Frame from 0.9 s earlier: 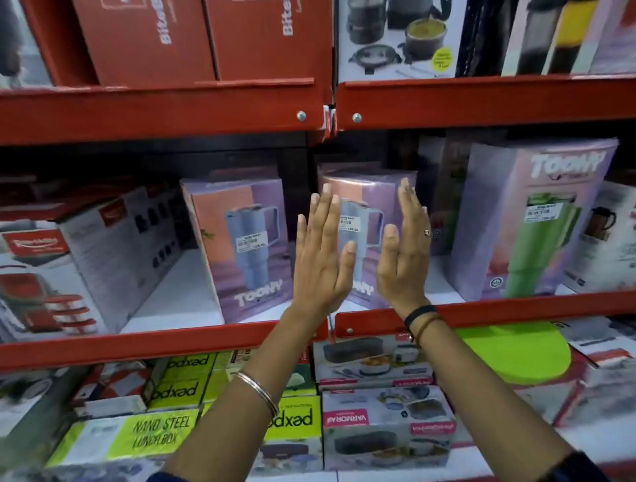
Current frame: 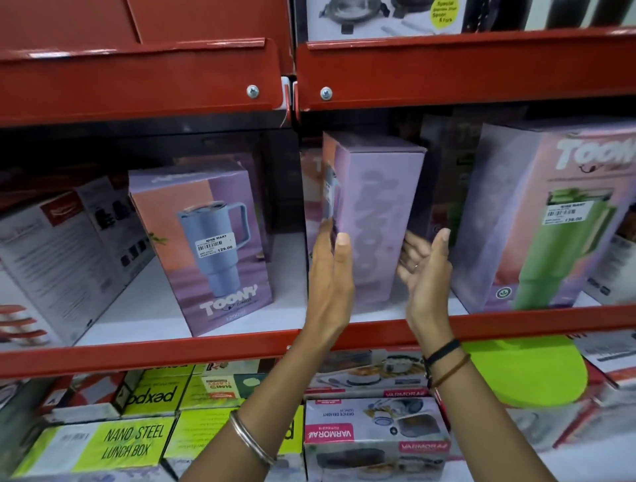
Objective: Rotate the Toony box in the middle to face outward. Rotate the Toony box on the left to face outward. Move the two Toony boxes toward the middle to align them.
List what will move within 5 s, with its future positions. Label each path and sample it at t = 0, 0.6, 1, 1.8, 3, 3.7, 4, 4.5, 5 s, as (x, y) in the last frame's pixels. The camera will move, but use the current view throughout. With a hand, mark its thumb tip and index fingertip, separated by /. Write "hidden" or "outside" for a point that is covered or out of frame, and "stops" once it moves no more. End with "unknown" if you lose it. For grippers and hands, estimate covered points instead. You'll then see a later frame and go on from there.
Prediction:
purple Toony tumbler box: (370, 221) (344, 235) (345, 228) (353, 232) stops
left hand: (344, 231)/(338, 214) (308, 264)/(297, 242) (332, 248)/(326, 235) (264, 254)/(280, 225) (99, 238)/(172, 230) (101, 246)/(144, 228) (114, 227)/(178, 226) (82, 265)/(155, 245) (80, 276)/(147, 253)
right hand: (438, 232)/(399, 228) (436, 226)/(403, 224) (435, 198)/(381, 219) (423, 257)/(403, 240) (194, 264)/(225, 230) (235, 269)/(260, 241) (152, 300)/(202, 254) (236, 240)/(241, 223) (268, 263)/(255, 258)

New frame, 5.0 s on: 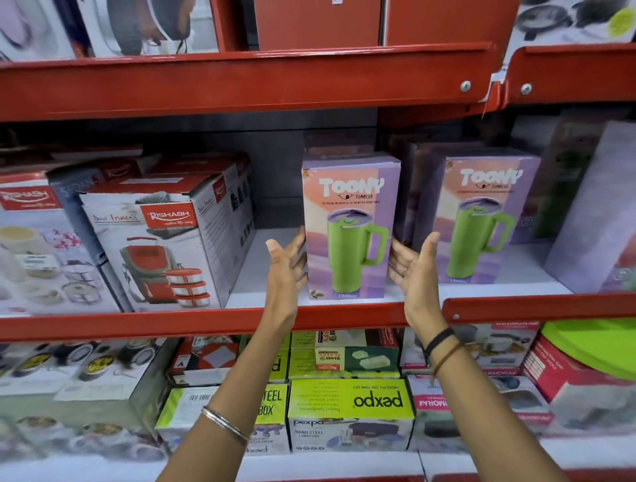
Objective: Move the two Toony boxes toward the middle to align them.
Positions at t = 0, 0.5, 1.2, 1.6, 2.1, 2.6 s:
purple Toony tumbler box: (475, 219) (475, 219) (475, 219) (474, 218) (492, 228) (501, 228)
left hand: (268, 242)/(301, 229) (278, 256)/(302, 237) (442, 229)/(443, 223) (459, 206)/(435, 210) (477, 222)/(451, 221) (477, 223)/(457, 221)
right hand: (432, 236)/(386, 238) (432, 247)/(391, 248) (568, 228)/(535, 225) (566, 213)/(504, 226) (575, 235)/(520, 242) (598, 235)/(523, 243)

